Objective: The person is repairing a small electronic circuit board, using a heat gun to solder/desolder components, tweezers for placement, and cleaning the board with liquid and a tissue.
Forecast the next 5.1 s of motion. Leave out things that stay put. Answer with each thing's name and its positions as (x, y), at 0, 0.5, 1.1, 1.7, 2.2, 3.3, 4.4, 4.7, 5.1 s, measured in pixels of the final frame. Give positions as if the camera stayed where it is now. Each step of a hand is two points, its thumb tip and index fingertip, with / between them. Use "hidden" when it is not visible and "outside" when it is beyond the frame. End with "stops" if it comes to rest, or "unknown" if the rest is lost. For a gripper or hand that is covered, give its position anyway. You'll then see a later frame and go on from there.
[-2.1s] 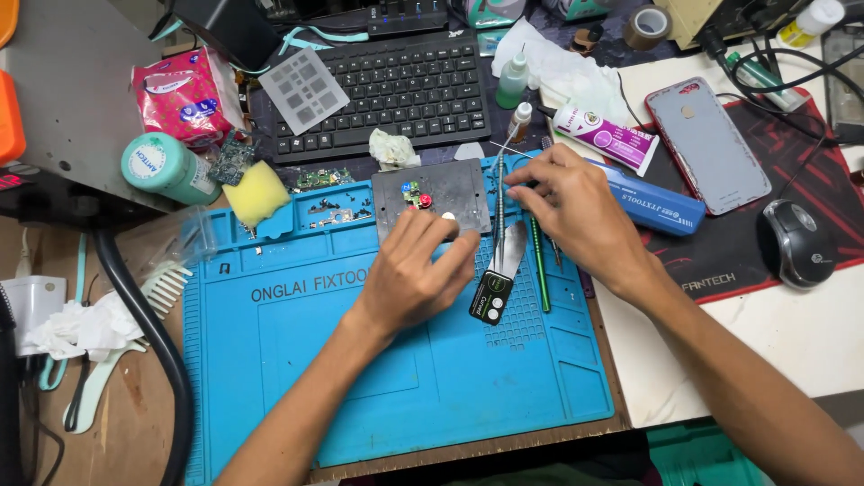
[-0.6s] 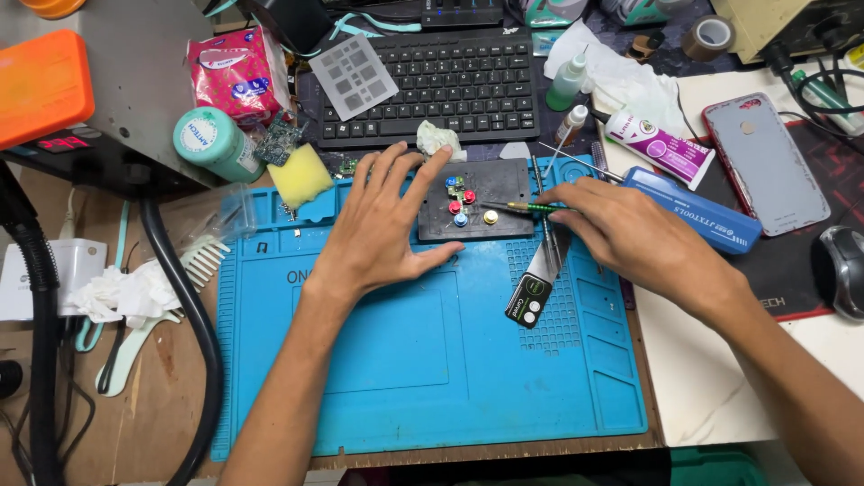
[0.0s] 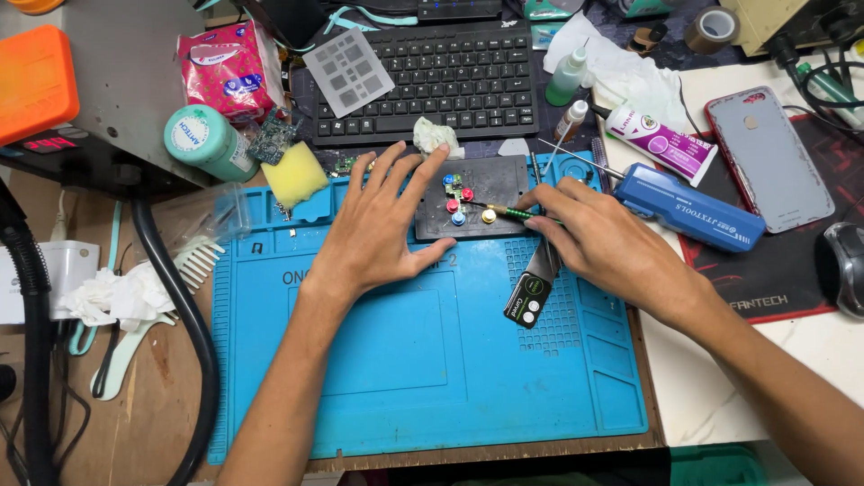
green-handled precision knife: (516, 213) (514, 220) (509, 225) (516, 211) (516, 207) (510, 204) (504, 208) (503, 204) (505, 199)
right hand: (531, 225)/(520, 207) (525, 234)/(519, 219) (520, 245)/(521, 234) (539, 220)/(533, 209) (534, 216)/(526, 205) (527, 216)/(517, 202) (523, 224)/(510, 220) (520, 221)/(509, 221) (524, 212)/(513, 214)

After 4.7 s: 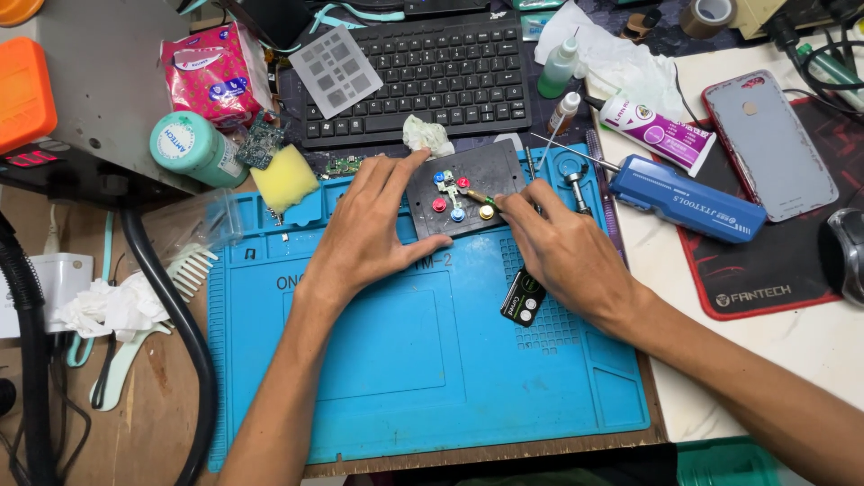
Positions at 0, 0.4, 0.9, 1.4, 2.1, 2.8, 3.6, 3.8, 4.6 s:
green-handled precision knife: (495, 203) (496, 198) (512, 201) (512, 198) (547, 180) (556, 181) (551, 175) (557, 165) (533, 170)
small green circuit board: (451, 189) (451, 189) (451, 189) (451, 189) (452, 192) (454, 194) (455, 195) (448, 197) (419, 190)
left hand: (438, 241)/(428, 156) (439, 242)/(426, 156) (440, 243)/(424, 184) (442, 241)/(434, 194) (450, 238)/(443, 185) (463, 225)/(445, 194) (466, 227)/(457, 187) (453, 216)/(436, 195) (420, 183)/(415, 188)
right hand: (514, 219)/(503, 219) (518, 210)/(507, 212) (531, 212)/(521, 201) (540, 210)/(522, 201) (568, 185)/(528, 174) (564, 187)/(531, 182) (567, 183)/(550, 170) (575, 178)/(556, 153) (499, 235)/(506, 214)

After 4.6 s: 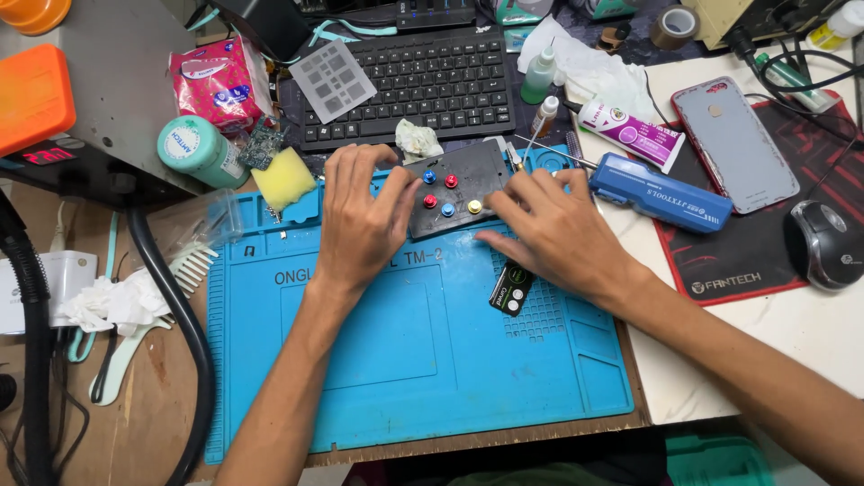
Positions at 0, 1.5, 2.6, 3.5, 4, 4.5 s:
green-handled precision knife: (517, 165) (524, 186) stops
small green circuit board: (412, 185) (474, 254) stops
small green liquid bottle: (539, 77) (542, 73) (537, 257) (526, 250) (525, 263) (515, 270)
left hand: (412, 178)/(408, 183) (447, 266)/(450, 273) (471, 283)/(465, 238) stops
right hand: (487, 227)/(493, 207) (539, 91)/(545, 53) (534, 278)/(528, 245) (524, 267)/(517, 236) (525, 280)/(516, 249) (515, 287)/(506, 256)

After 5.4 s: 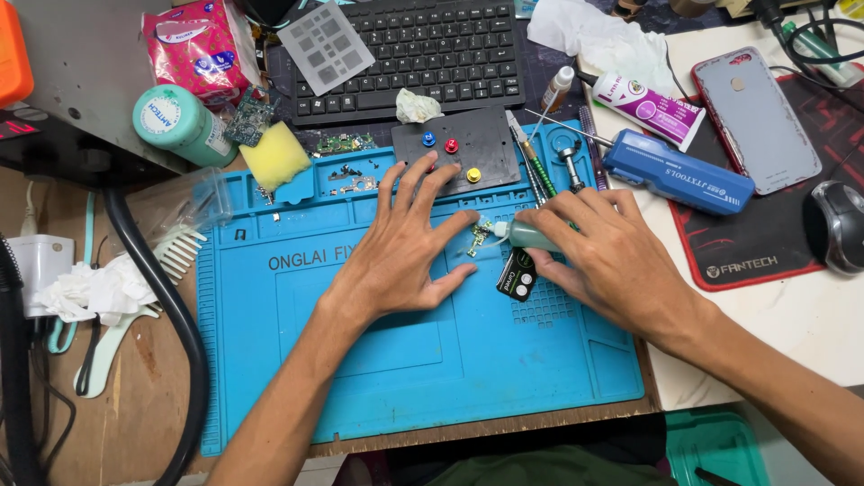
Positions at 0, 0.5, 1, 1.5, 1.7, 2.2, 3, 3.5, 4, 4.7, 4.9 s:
small green circuit board: (479, 236) (479, 237) (480, 237) (467, 202) (474, 207) (477, 212) (474, 210) (484, 209) (496, 238) stops
small green liquid bottle: (531, 235) (542, 233) (545, 231) (567, 221) (551, 224) (534, 227) (552, 220) (583, 172) (562, 29) (556, 37) (556, 37)
left hand: (476, 268)/(472, 219) (477, 267)/(475, 222) (482, 260)/(472, 227) (447, 201)/(476, 205) (453, 203)/(483, 215) (459, 207)/(486, 225) (455, 207)/(484, 220) (478, 227)/(484, 213) (504, 263)/(489, 232) stops
right hand: (529, 254)/(522, 220) (542, 251)/(536, 219) (542, 249)/(538, 217) (558, 246)/(560, 204) (544, 243)/(543, 207) (527, 242)/(526, 210) (546, 239)/(546, 206) (576, 195)/(571, 144) (567, 45)/(575, 4) (586, 0)/outside (497, 67)/(487, 45)

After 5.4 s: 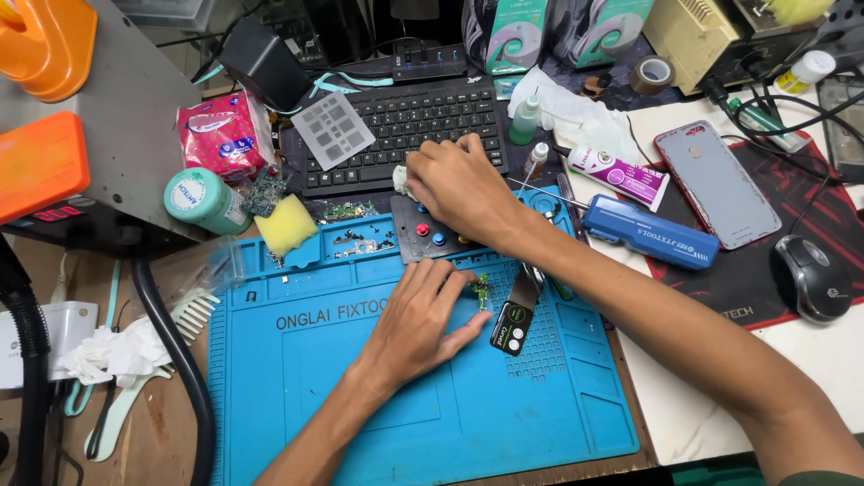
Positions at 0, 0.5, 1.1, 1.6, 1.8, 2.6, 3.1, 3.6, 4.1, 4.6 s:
small green circuit board: (482, 290) (482, 291) (502, 284) (522, 254) (525, 255) (509, 267) (510, 249) hidden hidden hidden
white tissue sheet: (578, 115) (578, 115) (589, 112) (662, 153) (632, 262) (549, 269) (566, 261) (521, 276) (507, 276) (524, 273)
left hand: (486, 312)/(477, 282) (487, 312)/(476, 281) (511, 311)/(494, 278) (529, 279)/(511, 244) (527, 280)/(518, 247) (510, 280)/(510, 253) (518, 283)/(504, 232) (526, 296)/(510, 238) (491, 274)/(494, 274) (491, 271)/(499, 281)
right hand: (411, 183)/(412, 179) (484, 151)/(474, 152) (602, 150)/(608, 142) (681, 136)/(683, 141) (596, 225)/(591, 230) (510, 264)/(505, 252) (533, 250)/(514, 250) (519, 264)/(517, 246) (509, 269)/(503, 258) (517, 261)/(505, 256)

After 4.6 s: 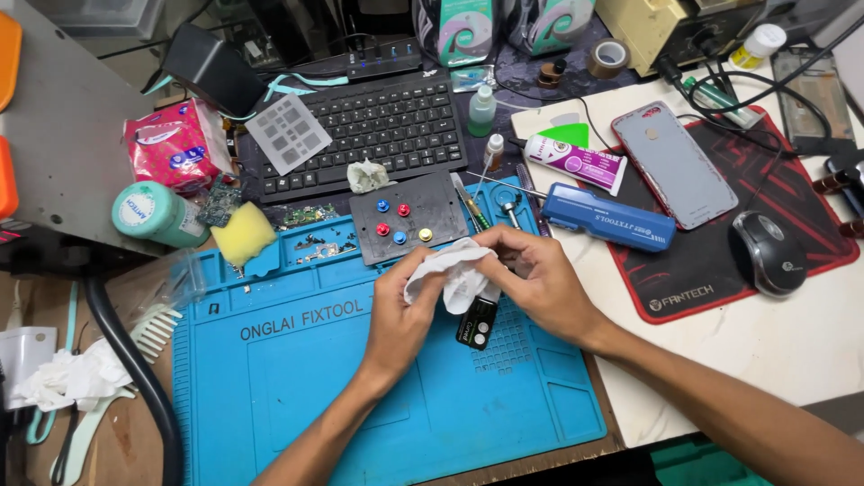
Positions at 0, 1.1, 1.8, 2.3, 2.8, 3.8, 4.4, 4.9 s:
white tissue sheet: (452, 271) (462, 281) (466, 273) (460, 284) (456, 277) (468, 276) (469, 277) (474, 261)
left hand: (447, 267)/(456, 277) (458, 270)/(448, 289) (448, 266)/(457, 270) (455, 275)/(443, 285) (447, 268)/(441, 264) (444, 259)/(447, 245) (435, 263)/(441, 248) (436, 258)/(429, 256)
right hand: (470, 255)/(458, 251) (470, 257)/(466, 259) (479, 250)/(471, 246) (471, 260)/(468, 263) (481, 253)/(463, 239) (482, 252)/(474, 230) (483, 254)/(475, 229) (497, 240)/(485, 224)

